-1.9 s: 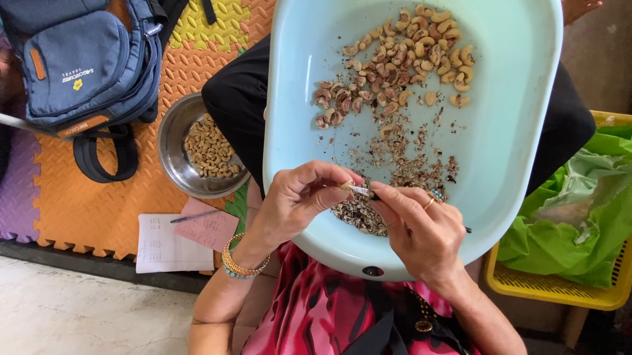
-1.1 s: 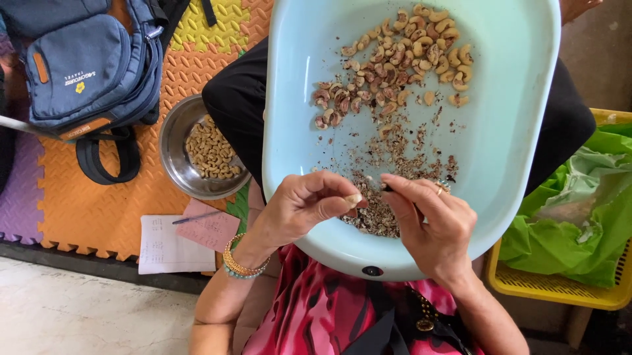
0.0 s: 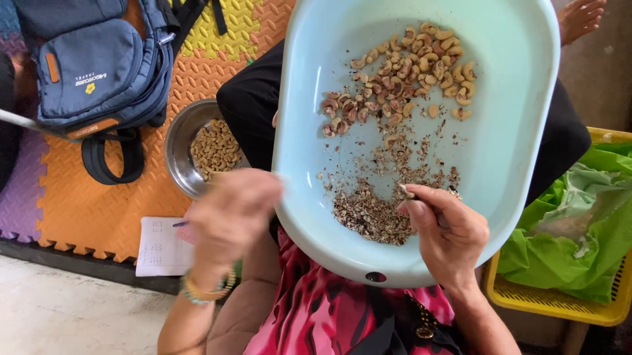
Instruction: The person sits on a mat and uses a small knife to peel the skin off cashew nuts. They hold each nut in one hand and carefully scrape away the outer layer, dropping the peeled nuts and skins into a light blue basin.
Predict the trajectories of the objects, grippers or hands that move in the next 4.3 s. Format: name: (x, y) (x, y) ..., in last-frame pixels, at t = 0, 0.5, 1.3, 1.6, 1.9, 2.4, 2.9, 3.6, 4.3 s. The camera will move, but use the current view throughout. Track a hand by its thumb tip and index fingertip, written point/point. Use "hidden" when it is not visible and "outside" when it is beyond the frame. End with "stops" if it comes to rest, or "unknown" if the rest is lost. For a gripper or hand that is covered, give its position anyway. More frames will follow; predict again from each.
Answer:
small black-handled knife: (410, 195) (436, 185) (451, 172) (410, 168) (400, 173) (397, 178) (396, 190) (388, 200) (383, 203)
cashew nut with patchy skin: hidden hidden (381, 64) (379, 139) (382, 157) (373, 159) (369, 174) (366, 177) (363, 184)
left hand: (280, 183)/(281, 184) (282, 124)/(281, 126) (384, 74)/(386, 64) (375, 155)/(386, 131) (378, 169)/(391, 143) (360, 165)/(376, 148) (363, 193)/(376, 161) (365, 193)/(377, 162) (363, 202)/(374, 170)
right hand: (413, 198)/(408, 187) (439, 192)/(433, 174) (449, 185)/(451, 161) (415, 175)/(408, 159) (405, 178)/(398, 162) (406, 184)/(392, 169) (401, 192)/(392, 180) (395, 202)/(386, 190) (396, 205)/(385, 191)

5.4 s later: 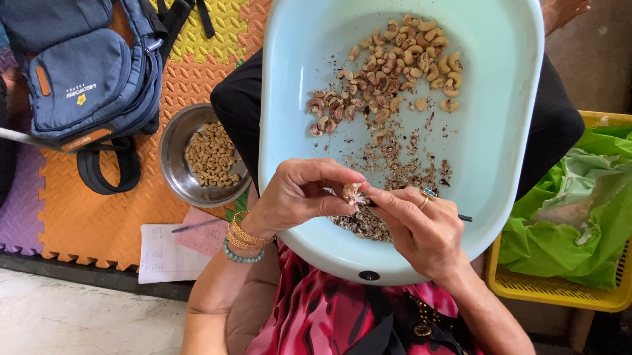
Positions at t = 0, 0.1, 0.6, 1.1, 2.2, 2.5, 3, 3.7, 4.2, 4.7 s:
small black-handled knife: (370, 202) (370, 202) (374, 197) (379, 196) (378, 203) (378, 203) (379, 202) (378, 193) (389, 196) (382, 196)
right hand: (378, 202)/(368, 190) (378, 201)/(369, 187) (388, 197)/(373, 184) (388, 198)/(379, 185) (388, 204)/(378, 191) (388, 205)/(379, 193) (388, 205)/(381, 193) (391, 195)/(381, 182) (398, 199)/(388, 186) (391, 197)/(381, 185)

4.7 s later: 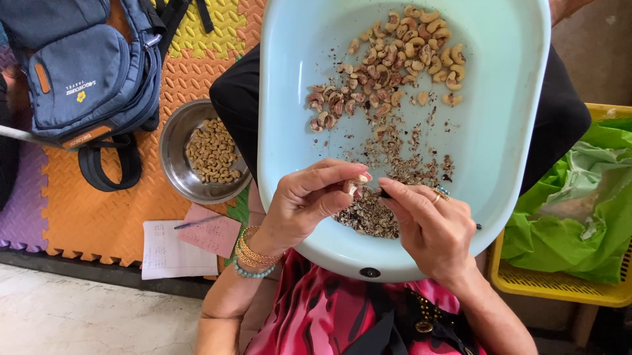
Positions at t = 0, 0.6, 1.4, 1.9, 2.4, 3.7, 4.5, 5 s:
small black-handled knife: (384, 193) (382, 196) (385, 197) (383, 196) (373, 206) (378, 197) (381, 196) (374, 201)
cashew nut with patchy skin: (355, 184) (358, 190) (351, 183) (350, 191) (348, 191) (349, 194) (352, 196) (352, 200)
left hand: (349, 199)/(360, 169) (349, 199)/(362, 173) (346, 198)/(357, 168) (353, 209)/(357, 176) (350, 207)/(355, 175) (350, 211)/(355, 179) (352, 208)/(360, 180) (355, 218)/(365, 190)
right hand: (394, 194)/(383, 182) (391, 199)/(376, 191) (394, 201)/(380, 193) (386, 198)/(376, 186) (386, 207)/(374, 196) (389, 200)/(376, 187) (388, 198)/(376, 190) (383, 207)/(366, 203)

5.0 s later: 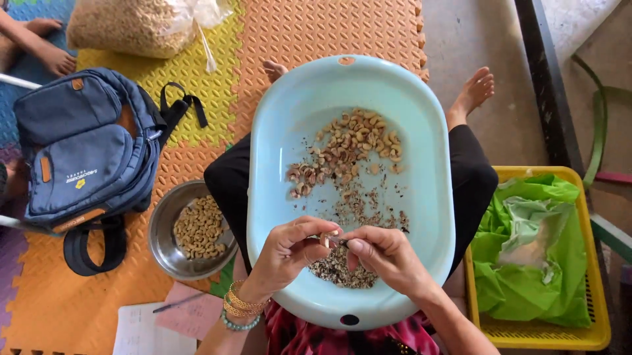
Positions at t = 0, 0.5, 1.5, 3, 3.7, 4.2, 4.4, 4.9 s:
small black-handled knife: (345, 242) (363, 221) (363, 218) (358, 222) (358, 223) (358, 222) (359, 219) (358, 228)
cashew nut with patchy skin: (326, 239) (320, 215) (332, 204) (330, 207) (334, 207) stops
left hand: (329, 255)/(335, 230) (321, 233)/(327, 204) (336, 224)/(334, 194) (326, 219)/(324, 204) (331, 223)/(324, 215) (334, 224)/(325, 218) (335, 228)/(326, 222) (330, 226)/(325, 220)
right hand: (352, 246)/(338, 243) (366, 232)/(362, 213) (361, 228)/(360, 209) (361, 230)/(354, 211) (359, 230)/(354, 210) (360, 225)/(359, 212) (365, 222)/(363, 210) (359, 233)/(357, 218)

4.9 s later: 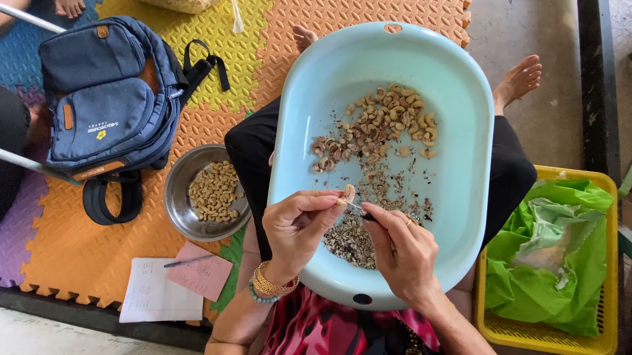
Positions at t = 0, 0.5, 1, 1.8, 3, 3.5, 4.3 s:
small black-handled knife: (367, 216) (367, 215) (381, 204) (371, 216) (368, 220) (375, 212) (367, 220)
cashew nut with patchy skin: (348, 194) (348, 196) (355, 207) (351, 203) (348, 200) (354, 214) (346, 202)
left hand: (339, 211)/(334, 204) (341, 214)/(335, 207) (347, 223)/(344, 215) (346, 220)/(343, 210) (343, 218)/(337, 213) (345, 228)/(338, 222) (341, 219)/(334, 208)
right hand: (368, 221)/(367, 206) (369, 220)/(368, 204) (387, 205)/(379, 193) (376, 219)/(376, 205) (370, 226)/(367, 211) (377, 217)/(377, 201) (370, 224)/(369, 211)

